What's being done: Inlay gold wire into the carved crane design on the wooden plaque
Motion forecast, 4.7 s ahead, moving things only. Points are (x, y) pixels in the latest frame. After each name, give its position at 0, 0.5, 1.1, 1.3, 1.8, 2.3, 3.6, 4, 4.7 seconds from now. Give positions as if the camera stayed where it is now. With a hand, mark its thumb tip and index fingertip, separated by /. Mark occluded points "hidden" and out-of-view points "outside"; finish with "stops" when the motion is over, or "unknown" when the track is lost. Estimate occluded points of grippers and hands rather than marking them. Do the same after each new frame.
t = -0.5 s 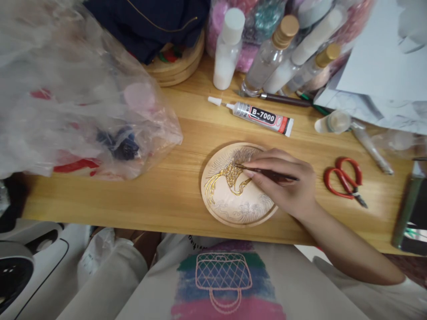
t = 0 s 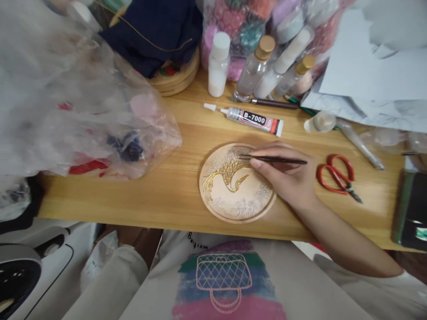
black tweezers: (274, 159) (289, 149) (288, 148) (294, 149) (292, 150) stops
round wooden crane plaque: (238, 182) (238, 182) (240, 183) (240, 187) (244, 200) stops
right hand: (250, 161)/(249, 158) (263, 150)/(267, 150) (264, 150)/(263, 149) (271, 152)/(268, 150) (268, 153)/(267, 152) stops

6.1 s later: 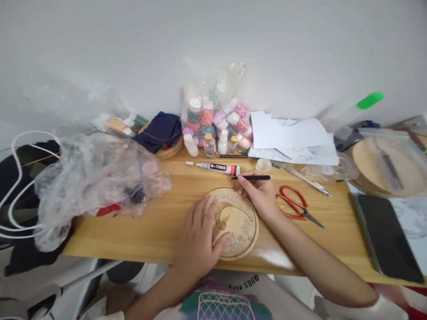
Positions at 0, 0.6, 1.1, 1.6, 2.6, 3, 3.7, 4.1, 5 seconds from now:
black tweezers: (252, 178) (251, 177) (250, 177) (250, 178) (243, 204) (242, 199) (238, 192) (238, 192) (240, 203)
long thin gold wire: (155, 141) hidden hidden hidden (194, 210) (196, 207) (156, 206) (201, 205) (202, 219)
left hand: (222, 225)/(216, 203) (164, 147)/(164, 153) (146, 132)/(149, 143) unknown
right hand: (236, 176)/(239, 179) (236, 176)/(238, 179) (236, 177)/(238, 178) (235, 179)/(237, 178) (224, 208)/(224, 202) (225, 203)/(223, 197) (224, 196)/(228, 192) (224, 196)/(227, 194) (226, 203)/(221, 204)

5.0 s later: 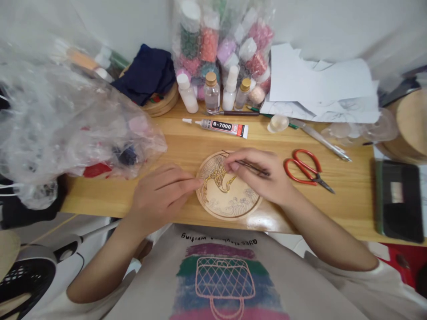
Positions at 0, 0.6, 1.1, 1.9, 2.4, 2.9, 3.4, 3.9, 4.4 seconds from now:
black tweezers: (248, 164) (238, 181) (239, 201) (235, 207) (231, 205) (226, 204) (269, 178) (263, 170) (262, 170)
long thin gold wire: (202, 180) (206, 181) (215, 190) (216, 189) (216, 190) (214, 189) (210, 178) (210, 172) (211, 163)
left hand: (194, 183)/(204, 187) (203, 185)/(208, 189) (212, 196)/(217, 196) (211, 193)/(217, 191) (212, 193)/(216, 190) (208, 190)/(209, 191) (203, 185)/(206, 186) (204, 176)/(207, 177) (206, 163)/(207, 169)
right hand: (231, 165)/(224, 166) (224, 182)/(222, 181) (224, 194)/(225, 196) (223, 197)/(222, 199) (219, 194)/(219, 196) (217, 193)/(217, 196) (253, 174)/(252, 167) (254, 170)/(250, 162) (252, 170)/(251, 162)

